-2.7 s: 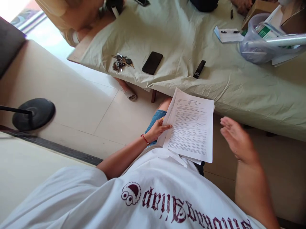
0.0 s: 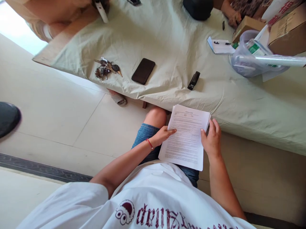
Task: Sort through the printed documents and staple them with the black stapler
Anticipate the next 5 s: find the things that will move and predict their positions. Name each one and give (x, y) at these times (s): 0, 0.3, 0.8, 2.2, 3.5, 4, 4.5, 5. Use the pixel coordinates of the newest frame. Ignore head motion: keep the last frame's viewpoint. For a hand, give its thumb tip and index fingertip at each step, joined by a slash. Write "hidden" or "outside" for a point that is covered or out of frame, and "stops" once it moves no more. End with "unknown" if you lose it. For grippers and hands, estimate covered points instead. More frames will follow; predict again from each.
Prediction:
stack of printed documents: (185, 137) (187, 139) (188, 139) (194, 144) (191, 133) (193, 137) (193, 139) (193, 140)
left hand: (179, 130)/(179, 132) (178, 127)/(178, 131) (179, 128)/(180, 131) (192, 122)/(192, 125) (182, 113)/(182, 117) (188, 117)/(187, 123) (189, 119)/(188, 125) (187, 116)/(187, 125)
right hand: (202, 129)/(208, 119) (203, 138)/(202, 139) (205, 137)/(200, 134) (191, 115)/(186, 109) unknown

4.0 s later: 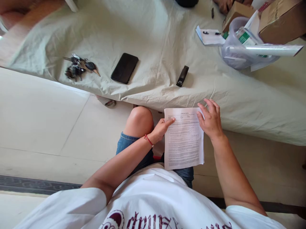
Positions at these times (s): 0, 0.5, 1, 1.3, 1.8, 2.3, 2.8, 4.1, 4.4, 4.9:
stack of printed documents: (184, 138) (185, 140) (184, 142) (184, 142) (184, 144) (183, 145) (184, 143) (192, 119) (186, 117) (183, 115)
left hand: (177, 118)/(177, 123) (178, 120)/(179, 126) (176, 117)/(178, 126) (177, 118)/(178, 126) (177, 119)/(180, 128) (178, 120)/(172, 132) (177, 119)/(179, 129) (181, 103)/(185, 107) (174, 101)/(175, 107) (172, 100)/(174, 104)
right hand: (198, 112)/(197, 106) (197, 110)/(194, 112) (202, 116)/(198, 118) (202, 115)/(196, 114) (180, 116)/(176, 115) (175, 115)/(173, 118) (179, 112)/(179, 117) (184, 85)/(186, 91) (181, 86)/(182, 91) (187, 75)/(186, 78)

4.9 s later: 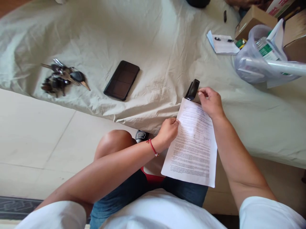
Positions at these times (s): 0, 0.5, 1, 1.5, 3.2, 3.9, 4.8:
stack of printed documents: (192, 142) (193, 142) (193, 143) (193, 143) (183, 161) (187, 166) (180, 162)
black stapler: (192, 90) (191, 91) (191, 92) (189, 89) (193, 98) stops
left hand: (178, 121)/(181, 128) (179, 121)/(182, 126) (180, 122)/(179, 127) (180, 122)/(181, 126) (172, 148)/(166, 152) (172, 180)/(172, 168) (166, 175)/(167, 164)
right hand: (198, 91)/(196, 93) (182, 75)/(185, 73) (180, 80)/(181, 77) (181, 82)/(181, 78) (211, 159)/(206, 148) (198, 180)/(194, 167) (193, 181)/(195, 168)

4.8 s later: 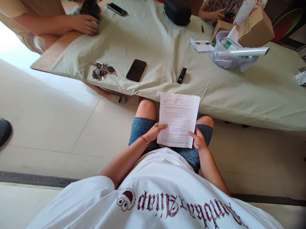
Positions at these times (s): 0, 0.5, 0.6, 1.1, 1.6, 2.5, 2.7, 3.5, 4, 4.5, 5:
stack of printed documents: (178, 120) (178, 121) (178, 120) (179, 117) (180, 117) (181, 119) (182, 119) (182, 120) (182, 123) (184, 125) (188, 126)
left hand: (169, 126)/(169, 125) (167, 124)/(167, 125) (167, 126)/(167, 125) (168, 123)/(167, 123) (166, 122)/(165, 122) (165, 120)/(165, 122) (165, 120)/(164, 121) (164, 122)/(165, 122) (163, 126)/(164, 128) (167, 126)/(167, 129) (169, 128)/(170, 131)
right hand: (189, 131)/(190, 127) (191, 130)/(192, 128) (192, 129)/(192, 127) (189, 130)/(189, 125) (190, 130)/(189, 126) (190, 130)/(190, 126) (191, 130)/(191, 126) (191, 131)/(192, 127) (192, 133)/(192, 131) (194, 135)/(194, 132) (198, 137)/(197, 135)

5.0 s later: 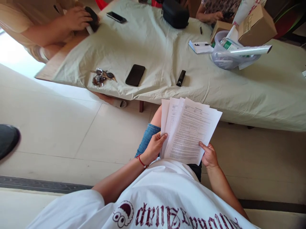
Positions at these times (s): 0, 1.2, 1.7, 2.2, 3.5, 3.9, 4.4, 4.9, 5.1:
stack of printed documents: (188, 130) (187, 127) (185, 129) (182, 127) (181, 126) (181, 125) (176, 123) stops
left hand: (169, 134)/(170, 136) (175, 137)/(172, 136) (173, 139)/(174, 136) (168, 138)/(168, 135) (166, 135)/(165, 131) stops
right hand: (199, 142)/(199, 139) (200, 136)/(195, 134) (201, 138)/(196, 136) (195, 136)/(193, 132) (196, 140)/(196, 141) (198, 139)/(198, 138) (213, 138)/(215, 137) stops

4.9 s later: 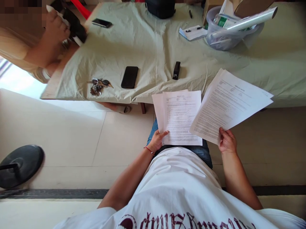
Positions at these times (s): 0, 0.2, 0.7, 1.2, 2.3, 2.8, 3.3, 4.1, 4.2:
stack of printed documents: (178, 118) (178, 118) (171, 118) (180, 121) (182, 121) (182, 122) (178, 121) (171, 121) (168, 121)
small sheaf of printed sheets: (229, 107) (228, 107) (201, 118) hidden hidden hidden (224, 111) (212, 106) (204, 113)
right hand: (219, 128)/(222, 126) (219, 128)/(221, 126) (209, 130)/(209, 128) (196, 131)/(195, 128) (196, 131)/(194, 129) (196, 129)/(196, 128) (220, 127)/(222, 125) (214, 126)/(216, 122) (210, 128)/(211, 124)

